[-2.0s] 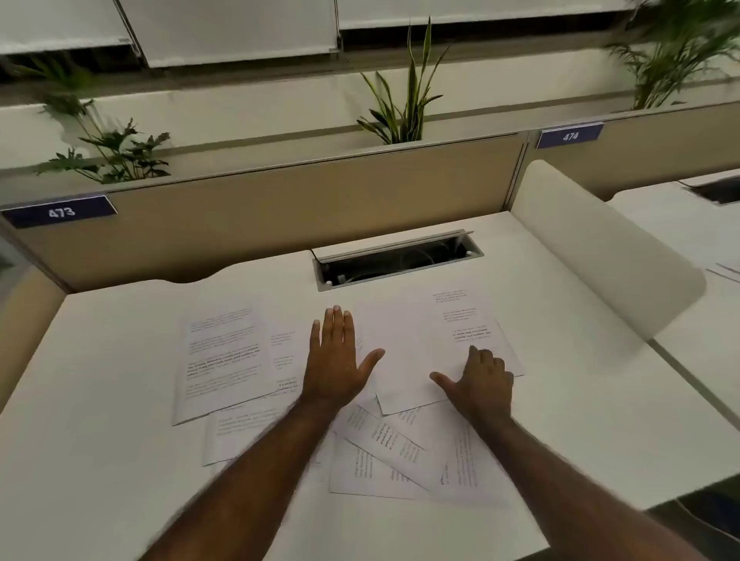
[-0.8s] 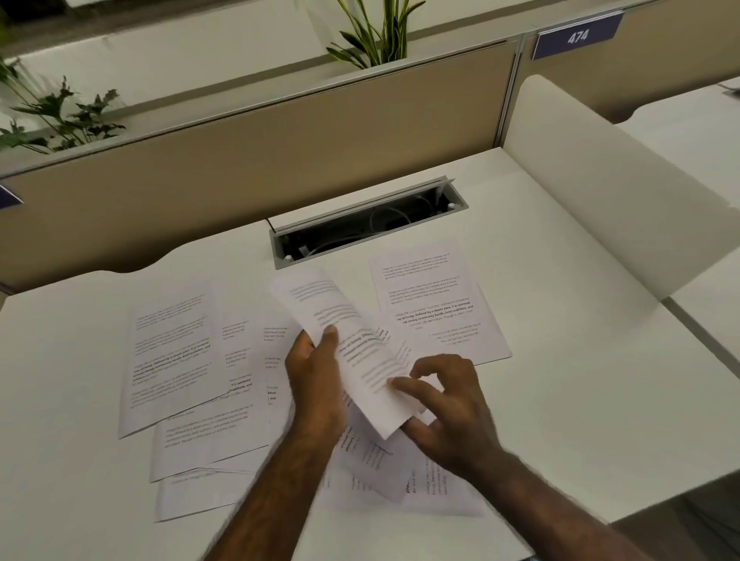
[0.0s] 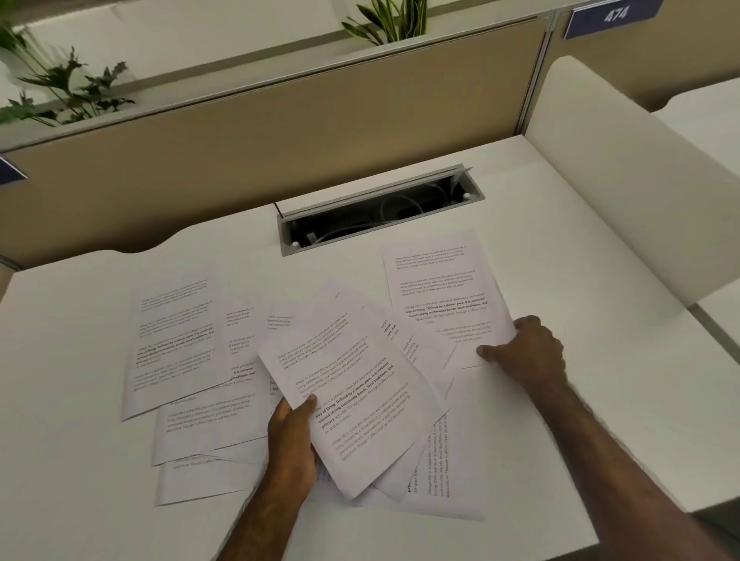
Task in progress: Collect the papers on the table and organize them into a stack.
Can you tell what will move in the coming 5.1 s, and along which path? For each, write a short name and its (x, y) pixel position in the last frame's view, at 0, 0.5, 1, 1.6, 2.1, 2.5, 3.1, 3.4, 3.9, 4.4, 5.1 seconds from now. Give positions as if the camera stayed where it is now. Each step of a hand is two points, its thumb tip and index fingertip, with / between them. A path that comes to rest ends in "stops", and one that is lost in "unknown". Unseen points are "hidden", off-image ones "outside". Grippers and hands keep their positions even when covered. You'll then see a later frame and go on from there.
stack of printed papers: (351, 393) (354, 393) (337, 437) (306, 436) (313, 429) (325, 452) (301, 449) (298, 447) (328, 422) (361, 418) (341, 403)
printed paper sheet: (449, 298) (487, 246) (354, 376) hidden hidden hidden hidden hidden hidden hidden hidden
printed paper sheet: (405, 335) (405, 335) (405, 335) (353, 349) (388, 309) (343, 375) hidden hidden hidden hidden hidden
printed paper sheet: (400, 474) (400, 474) (400, 474) (400, 474) (400, 474) (400, 474) (400, 474) (366, 364) (451, 296) (360, 388) hidden
printed paper sheet: (447, 463) (447, 463) (447, 463) (447, 463) (447, 463) (447, 463) (447, 463) (447, 463) (447, 463) (447, 463) (458, 444)
left hand: (317, 401)/(314, 384) (316, 401)/(314, 382) (300, 388)/(310, 379) (291, 451)/(270, 428) (299, 444)/(282, 418) (271, 410)/(288, 399) (281, 459)/(262, 436) (278, 458)/(259, 436) (306, 431)/(291, 407) (343, 391)/(333, 379) (312, 413)/(307, 389)
right hand: (479, 350)/(518, 333) (558, 298)/(550, 295) (439, 380)/(429, 380) (396, 371)/(432, 323) (465, 312)/(462, 311) (429, 366)/(430, 364) (398, 396)/(422, 346) (400, 395)/(419, 376) (494, 324)/(500, 312) (411, 398)/(415, 379) (467, 410)/(480, 383)

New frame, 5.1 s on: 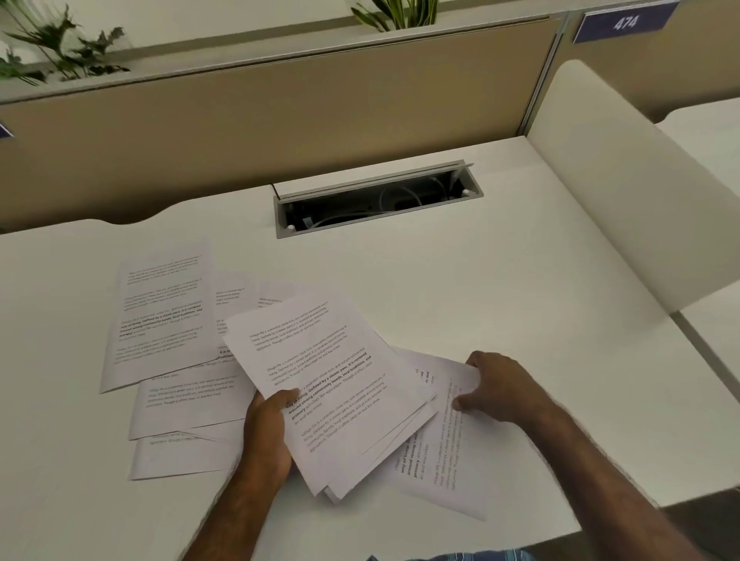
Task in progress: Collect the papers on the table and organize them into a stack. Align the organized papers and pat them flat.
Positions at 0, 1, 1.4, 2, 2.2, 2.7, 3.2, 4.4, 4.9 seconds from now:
stack of printed papers: (328, 387) (345, 390) (357, 340) (368, 330) (380, 327) (342, 332) (142, 442) (119, 432) (195, 430)
printed paper sheet: (442, 434) (359, 371) hidden hidden hidden hidden hidden hidden hidden
printed paper sheet: (191, 396) (191, 396) (191, 396) (191, 396) (191, 396) (191, 396) (191, 396) (213, 346) (254, 312)
left hand: (298, 396)/(295, 372) (314, 364)/(311, 356) (339, 368)/(330, 345) (360, 367)/(336, 330) (360, 361)/(332, 329) (326, 373)/(318, 360) (152, 483)/(139, 459) (124, 470)/(112, 446) (187, 463)/(185, 439)
right hand: (453, 401)/(468, 376) (420, 379)/(425, 374) (410, 370)/(437, 319) (417, 353)/(408, 336) (418, 349)/(410, 330) (389, 360)/(388, 342) (268, 377)/(305, 350) (354, 345)/(358, 350) (398, 338)/(387, 333)

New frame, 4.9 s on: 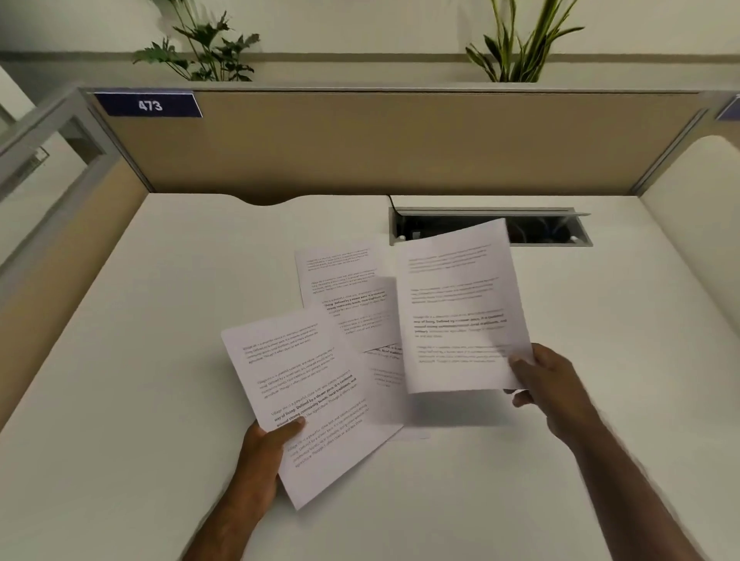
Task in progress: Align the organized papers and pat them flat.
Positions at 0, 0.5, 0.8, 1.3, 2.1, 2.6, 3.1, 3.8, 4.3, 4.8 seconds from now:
stack of printed papers: (312, 399) (316, 402) (312, 407) (309, 407) (300, 421) (304, 407) (310, 407) (309, 410) (302, 416) (354, 392)
printed paper sheet: (462, 309) (317, 396) hidden hidden hidden hidden hidden hidden hidden hidden
printed paper sheet: (347, 289) (347, 289) (347, 289) (347, 291) (352, 316) (302, 405) hidden hidden hidden hidden
few printed paper sheets: (391, 376) (391, 376) (391, 376) (391, 376) (391, 376) (391, 376) (352, 336) (392, 307) (362, 360) hidden
left hand: (304, 427)/(302, 405) (292, 402)/(297, 398) (297, 423)/(294, 408) (292, 425)/(288, 411) (271, 400)/(280, 399) (287, 427)/(283, 411) (288, 431)/(289, 414) (290, 431)/(291, 415) (278, 395)/(300, 398) (330, 399)/(324, 387)
right hand: (516, 362)/(504, 355) (388, 402)/(383, 402) (378, 344)/(393, 333) (375, 333)/(413, 311) (415, 358)/(412, 357) (370, 398)/(386, 394) (370, 387)/(422, 362) (445, 335)/(450, 326) (418, 366)/(417, 350) (387, 380)/(394, 366)

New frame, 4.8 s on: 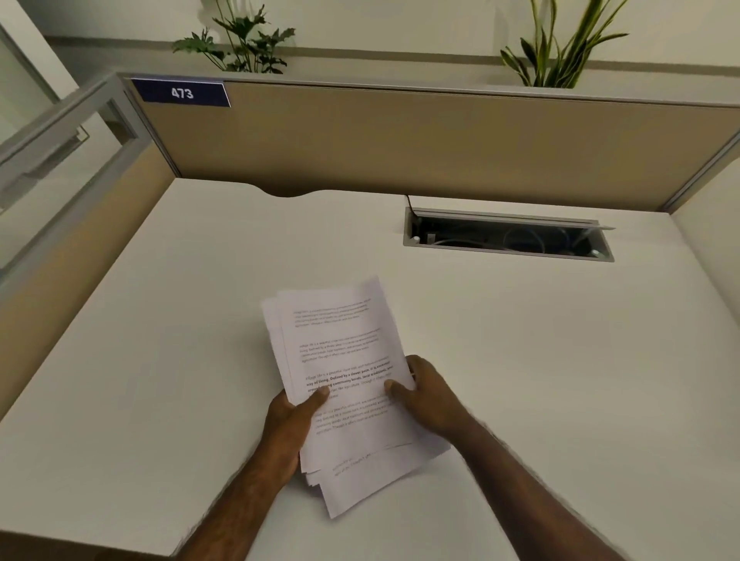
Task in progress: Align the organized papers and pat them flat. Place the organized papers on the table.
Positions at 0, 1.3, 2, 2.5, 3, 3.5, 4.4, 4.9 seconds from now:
stack of printed papers: (353, 387) (458, 316) (457, 326) (423, 307) (472, 321) (457, 340) (440, 326) (469, 319)
left hand: (329, 392)/(324, 380) (428, 324)/(423, 304) (427, 350)/(423, 337) (426, 353)/(412, 319) (374, 321)/(371, 302) (393, 352)/(389, 343) (397, 349)/(392, 330) (431, 371)/(419, 343)
right hand: (387, 379)/(396, 366) (512, 338)/(504, 324) (500, 367)/(490, 345) (483, 369)/(480, 349) (542, 348)/(537, 333) (525, 366)/(518, 348) (541, 348)/(539, 351) (492, 347)/(495, 330)

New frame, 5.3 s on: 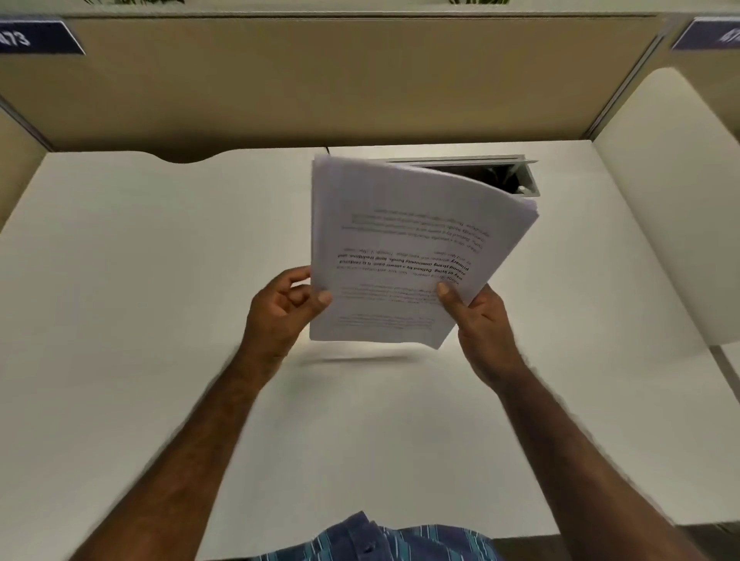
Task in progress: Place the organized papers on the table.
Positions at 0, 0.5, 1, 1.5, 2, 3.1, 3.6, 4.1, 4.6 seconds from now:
stack of printed papers: (405, 249) (392, 287) (384, 285) (359, 272) (383, 274) (380, 314) (325, 287) (277, 276) (256, 231)
left hand: (329, 289)/(320, 267) (346, 316)/(351, 304) (341, 315)/(346, 310) (345, 324)/(340, 301) (299, 300)/(293, 275) (319, 322)/(316, 312) (279, 329)/(272, 307) (259, 328)/(244, 309) (189, 284)/(190, 278)
right hand: (444, 284)/(436, 268) (436, 314)/(425, 306) (431, 312)/(422, 299) (426, 315)/(423, 298) (454, 301)/(454, 282) (450, 307)/(443, 293) (435, 279)/(438, 275) (319, 305)/(315, 296) (297, 246)/(295, 241)

